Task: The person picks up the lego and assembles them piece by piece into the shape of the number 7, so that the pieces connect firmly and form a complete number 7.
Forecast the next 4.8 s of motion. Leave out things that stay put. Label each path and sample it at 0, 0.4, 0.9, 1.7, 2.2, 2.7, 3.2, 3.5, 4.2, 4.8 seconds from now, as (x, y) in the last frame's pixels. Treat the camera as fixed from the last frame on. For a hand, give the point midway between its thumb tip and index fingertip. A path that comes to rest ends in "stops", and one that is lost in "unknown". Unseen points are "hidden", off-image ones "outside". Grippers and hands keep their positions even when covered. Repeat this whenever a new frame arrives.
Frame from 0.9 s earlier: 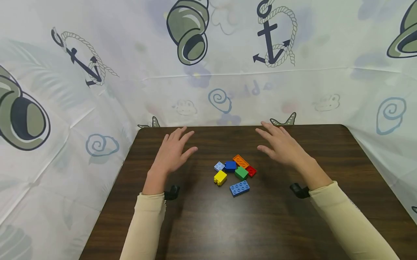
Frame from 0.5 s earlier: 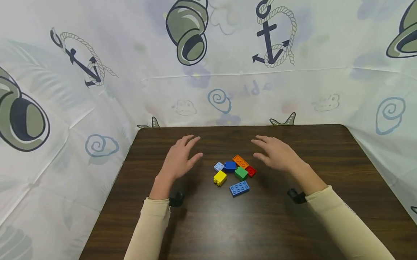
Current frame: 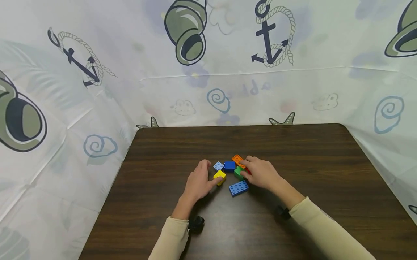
green square brick: (239, 173) (239, 173) (239, 173) (239, 166) (224, 171) stops
left hand: (211, 172) (214, 178) (213, 177) (221, 178) stops
right hand: (234, 169) (230, 173) (231, 172) (234, 165) (220, 171) stops

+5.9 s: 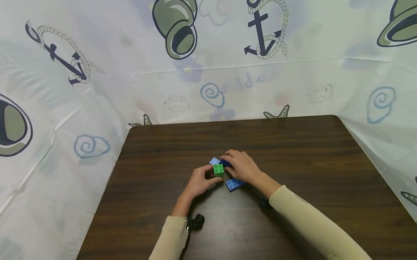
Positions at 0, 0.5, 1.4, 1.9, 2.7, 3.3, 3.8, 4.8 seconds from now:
dark blue square brick: (225, 164) (226, 162) (221, 156) (217, 164) (218, 164) stops

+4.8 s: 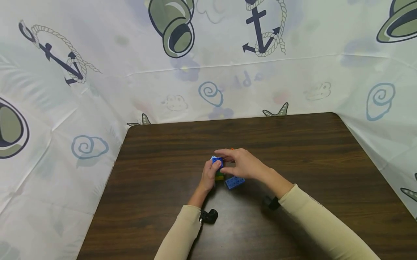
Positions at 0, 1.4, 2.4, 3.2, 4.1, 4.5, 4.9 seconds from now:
long orange brick: hidden (237, 158) (227, 147) (212, 161) stops
right hand: (213, 161) (234, 157) (227, 148) (212, 162) stops

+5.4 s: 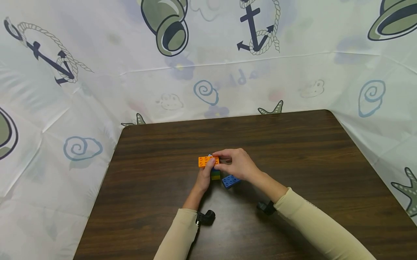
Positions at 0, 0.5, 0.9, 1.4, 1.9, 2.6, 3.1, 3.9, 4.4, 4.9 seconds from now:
red square brick: (244, 166) (244, 166) (244, 166) (244, 166) (245, 164) (239, 155) (220, 149) (185, 154) (193, 164) (193, 164)
left hand: (210, 160) (210, 160) (211, 160) (212, 161) (212, 160) (191, 153) (208, 152) (181, 155) (190, 163) (193, 164)
right hand: (208, 161) (209, 161) (209, 161) (229, 154) (236, 163) (232, 156) (215, 149) (219, 162) (226, 179) (228, 178)

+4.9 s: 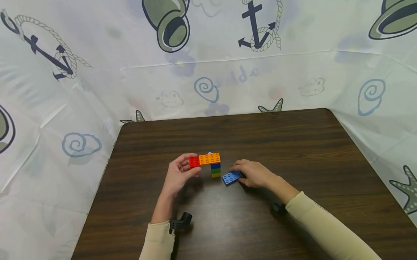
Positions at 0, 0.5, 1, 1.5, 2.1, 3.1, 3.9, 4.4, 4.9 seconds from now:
long blue brick: (232, 177) (234, 175) (234, 149) (212, 148) (199, 157) (200, 158) (201, 159) stops
right hand: (228, 176) (230, 174) (230, 152) (209, 150) (196, 158) (197, 157) (198, 154) stops

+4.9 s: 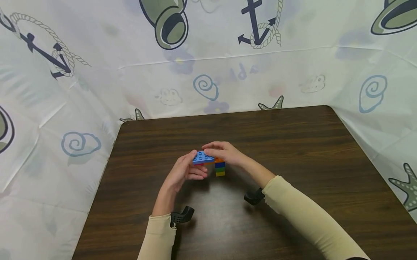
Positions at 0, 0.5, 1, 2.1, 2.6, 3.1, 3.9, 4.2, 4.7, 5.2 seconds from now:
pale blue square brick: hidden hidden hidden hidden hidden hidden (227, 151) (228, 144) (218, 148) (217, 152)
left hand: (195, 155) (198, 159) (197, 158) (204, 157) stops
right hand: (199, 150) (199, 149) (200, 151) (210, 157) (216, 159) (213, 159) (222, 154) (223, 147) (215, 151) (212, 154)

